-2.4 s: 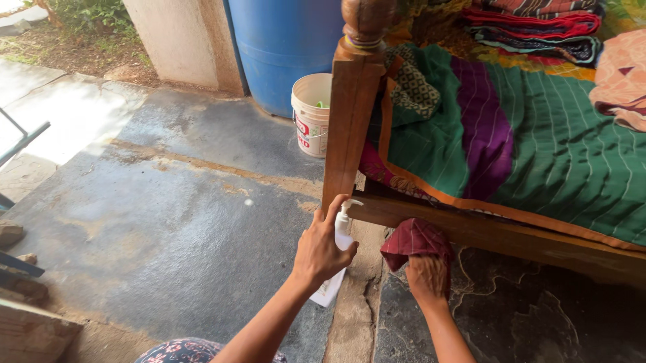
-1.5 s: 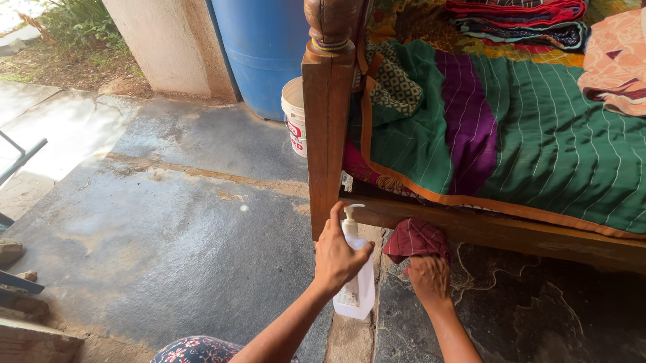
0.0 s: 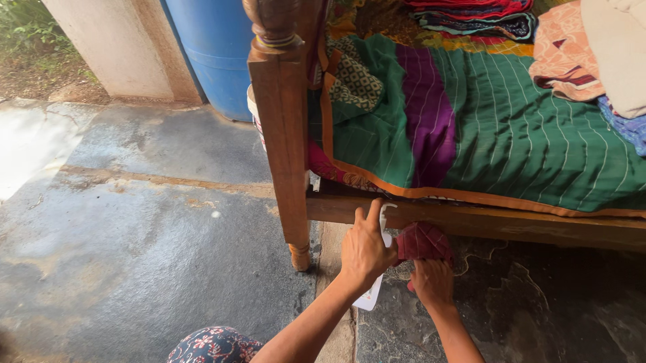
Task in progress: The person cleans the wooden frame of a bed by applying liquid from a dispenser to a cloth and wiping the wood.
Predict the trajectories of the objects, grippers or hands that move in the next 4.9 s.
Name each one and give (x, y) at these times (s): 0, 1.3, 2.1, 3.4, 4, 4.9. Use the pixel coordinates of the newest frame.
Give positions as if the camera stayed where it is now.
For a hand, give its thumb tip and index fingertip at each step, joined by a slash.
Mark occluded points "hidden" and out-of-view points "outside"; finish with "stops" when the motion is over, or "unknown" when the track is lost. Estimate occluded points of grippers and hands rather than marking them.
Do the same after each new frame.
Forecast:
white pump dispenser bottle: (378, 262) (276, 265) (295, 246) (246, 232) (265, 222) (247, 241)
maroon cloth: (422, 244) (340, 221) (403, 246) (364, 230) (455, 236) (334, 214)
left hand: (396, 244)/(379, 200) (295, 259)/(264, 208) (314, 240)/(282, 186) (265, 220)/(215, 175) (286, 213)/(238, 162) (268, 231)/(223, 185)
right hand: (414, 270)/(416, 261) (316, 232)/(317, 231) (381, 243)/(384, 238) (334, 224)/(337, 230) (439, 226)/(457, 207) (295, 224)/(306, 198)

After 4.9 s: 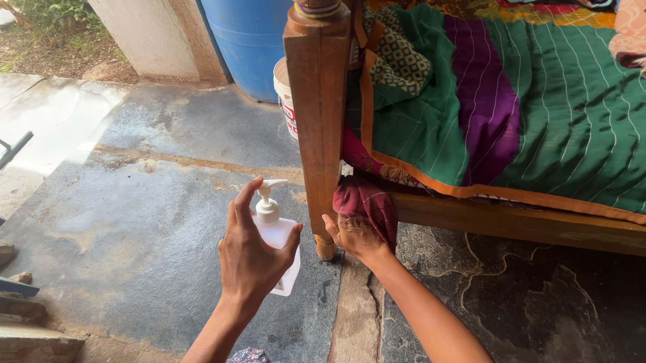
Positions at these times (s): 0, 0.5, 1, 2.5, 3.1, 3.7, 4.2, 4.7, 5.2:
white pump dispenser bottle: (277, 239) (275, 239) (287, 233) (275, 235) (269, 234) (239, 240) (239, 244) (238, 243) (266, 242)
maroon cloth: (365, 209) (384, 224) (463, 232) (344, 248) (332, 217) (328, 210) (336, 234) (351, 239) (365, 271)
left hand: (298, 229)/(253, 178) (298, 229)/(247, 179) (313, 224)/(261, 168) (299, 227)/(255, 177) (294, 226)/(244, 176) (265, 233)/(216, 190) (266, 236)/(209, 192) (269, 234)/(207, 186) (296, 233)/(241, 180)
right hand: (324, 218)/(336, 191) (359, 215)/(365, 206) (445, 216)/(456, 206) (332, 252)/(327, 235) (330, 240)/(322, 228) (306, 215)/(310, 199) (323, 250)/(321, 239) (346, 245)/(337, 244) (368, 240)/(375, 227)

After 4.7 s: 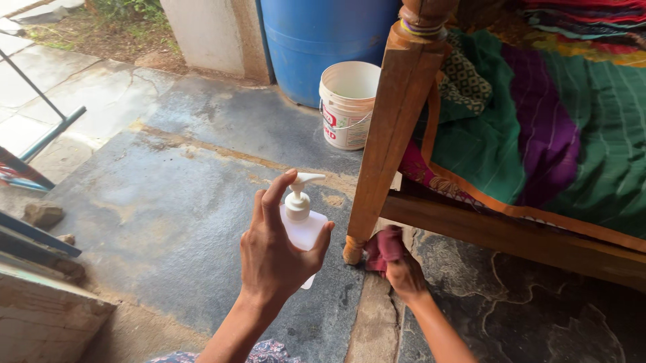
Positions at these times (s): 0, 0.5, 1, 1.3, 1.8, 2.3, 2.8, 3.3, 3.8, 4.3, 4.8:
white pump dispenser bottle: (304, 229) (330, 232) (330, 232) (321, 232) (311, 239) (311, 232) (338, 220) (364, 220) (351, 226) (342, 217) (334, 205)
maroon cloth: (385, 248) (400, 281) (356, 268) (368, 239) (363, 253) (366, 271) (360, 271) (370, 232) (366, 245) (366, 278) (364, 269)
left hand: (330, 226)/(286, 171) (355, 229)/(318, 171) (353, 233)/(319, 176) (347, 235)/(310, 181) (340, 246)/(297, 191) (341, 239)/(299, 181) (363, 227)/(326, 164) (391, 230)/(354, 161) (383, 236)/(338, 168) (370, 227)/(330, 160) (359, 211)/(322, 145)
right hand: (379, 253)/(370, 251) (406, 251)/(415, 239) (391, 249)/(390, 242) (360, 237)/(367, 226) (366, 242)/(370, 236) (363, 245)/(358, 247) (363, 264)/(361, 255) (381, 249)/(359, 229) (364, 245)/(366, 242) (358, 250)/(355, 255) (359, 257)/(361, 243)

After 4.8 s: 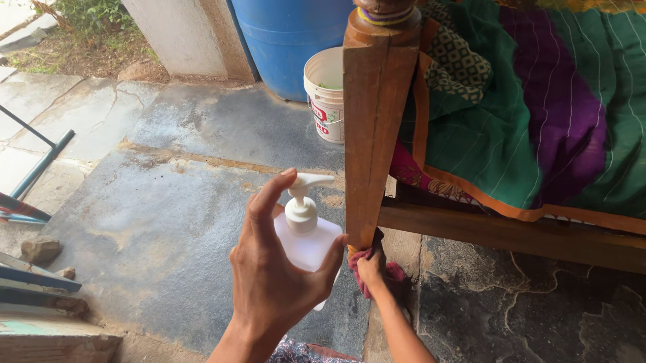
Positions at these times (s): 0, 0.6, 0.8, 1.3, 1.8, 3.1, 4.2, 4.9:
white pump dispenser bottle: (307, 241) (333, 239) (334, 239) (313, 237) (315, 231) (327, 242) (321, 235) (339, 241)
maroon cloth: (368, 270) (382, 278) (380, 280) (378, 281) (361, 284) (346, 300) stops
left hand: (341, 240)/(281, 170) (369, 243)/(313, 167) (370, 243)/(315, 168) (353, 238)/(284, 168) (352, 237)/(288, 164) (359, 241)/(299, 167) (358, 239)/(294, 164) (372, 244)/(316, 169)
right hand: (362, 258)/(362, 243) (331, 260)/(343, 250) (330, 261)/(342, 250) (350, 249)/(360, 237) (355, 246)/(359, 238) (354, 270)/(364, 259) (348, 262)/(357, 268) (349, 275)/(362, 268)

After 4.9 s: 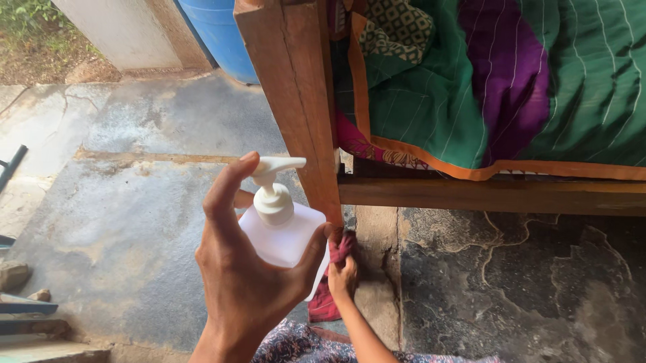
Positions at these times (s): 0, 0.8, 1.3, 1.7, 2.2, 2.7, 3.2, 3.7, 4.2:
white pump dispenser bottle: (283, 232) (269, 226) (280, 222) (281, 220) (280, 224) (273, 219) (271, 223) (246, 233) (243, 214)
maroon cloth: (331, 279) (338, 266) (339, 266) (332, 278) (335, 282) (341, 279) (335, 287) (317, 313) (338, 278)
left hand: (323, 229)/(241, 157) (311, 223)/(223, 154) (318, 220)/(238, 151) (319, 219)/(238, 153) (324, 221)/(239, 159) (312, 218)/(232, 158) (314, 223)/(227, 155) (289, 225)/(190, 159) (282, 209)/(192, 148)
right hand: (332, 256)/(344, 248) (352, 228)/(347, 217) (349, 229)/(343, 224) (337, 251)/(342, 240) (329, 246)/(340, 231) (341, 247)/(343, 241) (330, 252)/(339, 246) (300, 273)/(307, 254) (347, 255)/(340, 243)

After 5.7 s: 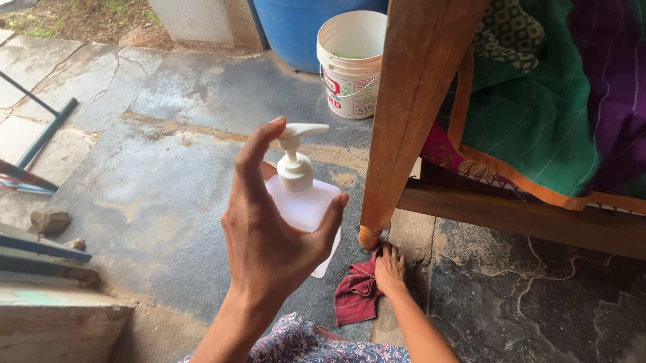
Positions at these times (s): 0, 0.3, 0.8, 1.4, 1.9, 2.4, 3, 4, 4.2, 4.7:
white pump dispenser bottle: (304, 203) (308, 206) (310, 221) (306, 209) (309, 209) (311, 206) (296, 209) (321, 217) (324, 214) (318, 208)
maroon cloth: (359, 288) (354, 287) (361, 275) (361, 279) (362, 278) (361, 273) (368, 269) (374, 258) (374, 252) (357, 243)
left hand: (341, 199)/(270, 123) (344, 203)/(272, 124) (347, 215)/(270, 133) (342, 198)/(268, 122) (347, 199)/(270, 118) (346, 199)/(273, 119) (333, 197)/(254, 119) (359, 208)/(284, 122) (363, 205)/(290, 122) (351, 202)/(280, 118)
right hand: (381, 268)/(381, 263) (378, 284)/(378, 275) (373, 246)/(378, 229) (379, 264)/(375, 248) (377, 259)/(374, 243) (363, 244)/(362, 235) (391, 249)/(395, 251) (368, 253)/(363, 243) (375, 237)/(386, 236) (350, 225)/(359, 220)

